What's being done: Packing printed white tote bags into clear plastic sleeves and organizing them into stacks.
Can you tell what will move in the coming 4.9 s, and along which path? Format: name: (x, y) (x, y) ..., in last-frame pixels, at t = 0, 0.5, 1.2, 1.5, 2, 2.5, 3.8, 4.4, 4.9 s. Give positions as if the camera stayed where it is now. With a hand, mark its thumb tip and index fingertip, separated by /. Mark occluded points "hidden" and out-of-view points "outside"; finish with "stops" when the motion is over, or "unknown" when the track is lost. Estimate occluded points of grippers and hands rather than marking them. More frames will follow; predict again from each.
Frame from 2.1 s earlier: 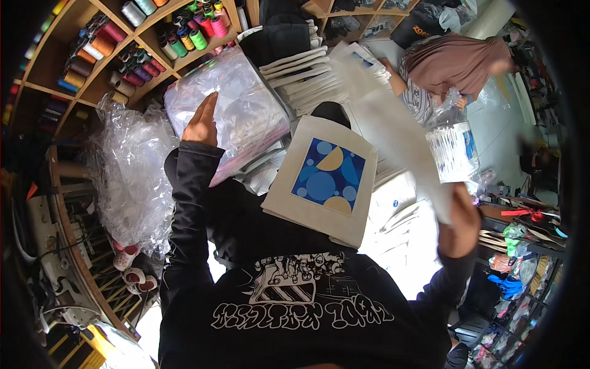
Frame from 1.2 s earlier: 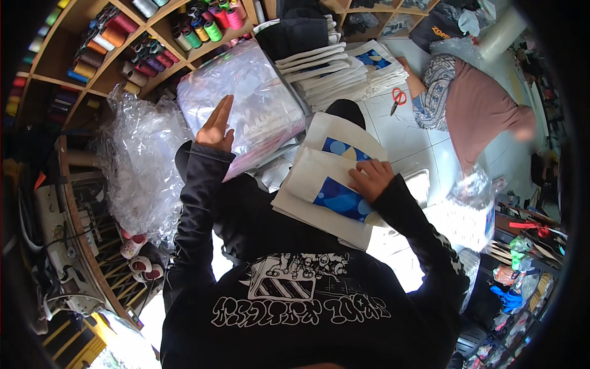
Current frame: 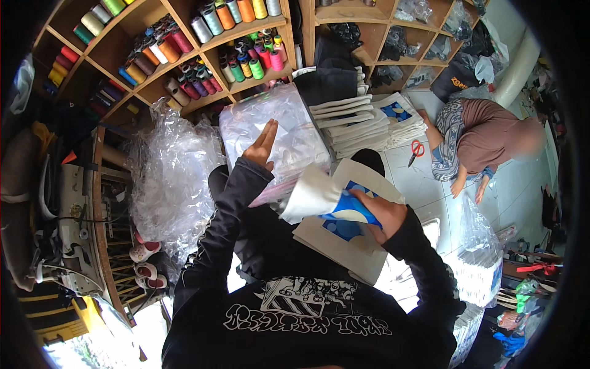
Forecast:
white tote bag with blue circle print: (339, 203) (338, 165) (306, 141) (295, 147) (283, 137) (343, 168) (348, 179) (287, 146) (271, 118)
clear plastic sleeve: (275, 140) (265, 137) (273, 102) (250, 93) (233, 67) (336, 92) (348, 167) (286, 136) (272, 122)
left hand: (268, 160)/(274, 121) (266, 160)/(281, 118) (294, 179)/(315, 164) (225, 137)/(203, 128) (238, 145)/(232, 127) (309, 137)/(303, 120) (317, 204)/(321, 184) (239, 160)/(236, 147) (200, 141)/(223, 127)
right hand: (371, 221)/(358, 191) (352, 167)/(350, 144) (322, 158)/(341, 133) (314, 159)/(344, 124) (306, 176)/(354, 131) (406, 175)/(409, 150) (382, 216)/(383, 202) (354, 148)/(347, 136) (331, 103)/(320, 98)

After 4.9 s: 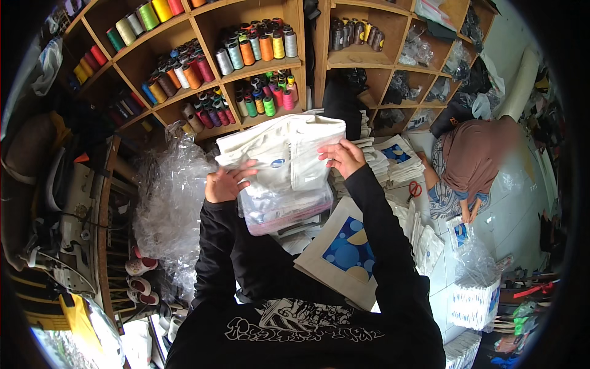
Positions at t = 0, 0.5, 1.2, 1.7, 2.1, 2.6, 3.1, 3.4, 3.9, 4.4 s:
white tote bag with blue circle print: (284, 155) (281, 156) (282, 161) (280, 176) (274, 178) (282, 139) (279, 150) stops
clear plastic sleeve: (284, 159) (281, 160) (282, 161) (277, 170) (271, 173) (281, 134) (279, 155) stops
left hand: (219, 168)/(240, 159) (225, 162)/(225, 158) (195, 161)/(195, 154) (179, 171)/(182, 165) (176, 166)/(179, 161) (205, 104)/(210, 107) (232, 190)/(230, 187) (255, 199)/(252, 192) (299, 183)/(299, 167) (301, 182)/(300, 176)
right hand: (337, 145)/(328, 140) (336, 146)/(335, 142) (358, 148)/(359, 148) (380, 170)/(385, 169) (376, 189)/(377, 191) (353, 94)/(356, 92) (334, 178)/(334, 176) (330, 194)/(332, 189) (314, 186)/(319, 182) (314, 182)/(318, 182)

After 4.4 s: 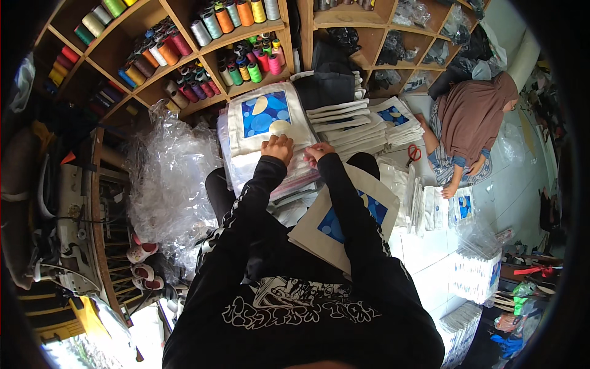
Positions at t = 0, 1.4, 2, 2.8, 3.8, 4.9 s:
left hand: (292, 149)/(290, 143) (312, 162)/(311, 155) (314, 161)/(312, 158) (311, 160)/(310, 158) (309, 160)/(309, 157) (309, 165)/(308, 160)
right hand: (306, 148)/(310, 148) (315, 162)/(315, 156) stops

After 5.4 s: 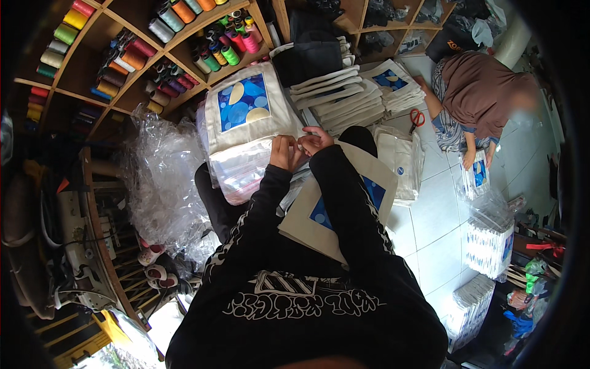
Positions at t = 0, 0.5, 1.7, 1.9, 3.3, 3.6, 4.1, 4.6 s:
left hand: (296, 148)/(293, 143) (295, 146)/(295, 142) (295, 145)/(295, 142) (294, 146)/(293, 143) (143, 269)/(147, 263) (152, 275)/(145, 278) (186, 239)/(185, 225) (230, 170)/(213, 160)
right hand: (300, 143)/(303, 130) (300, 142)/(303, 130) (299, 142)/(303, 130) (298, 142)/(303, 130) (304, 141)/(311, 131) (311, 140)/(317, 131) (311, 137)/(313, 131) (308, 134)/(313, 127)

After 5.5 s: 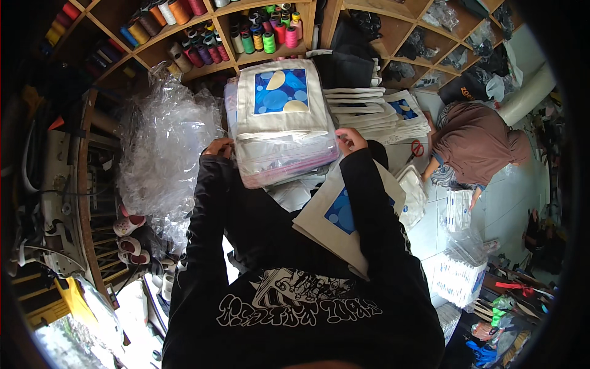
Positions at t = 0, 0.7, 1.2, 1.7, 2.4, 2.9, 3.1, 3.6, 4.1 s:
left hand: (232, 146)/(231, 139) (237, 150)/(241, 145) (237, 149)/(241, 143) (236, 150)/(238, 144) (238, 153)/(243, 148) (236, 149)/(237, 142) (238, 151)/(241, 145) stops

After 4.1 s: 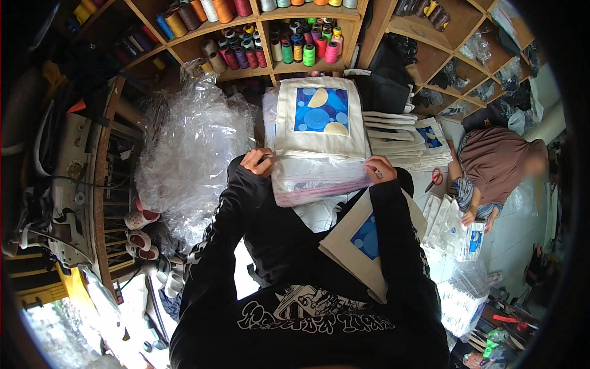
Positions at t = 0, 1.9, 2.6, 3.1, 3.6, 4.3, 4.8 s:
left hand: (270, 166)/(275, 161) (270, 167)/(278, 162) (267, 163)/(270, 160) (267, 160)/(268, 158) (264, 152)/(265, 154) (260, 147)/(262, 150) (262, 158)/(263, 157)

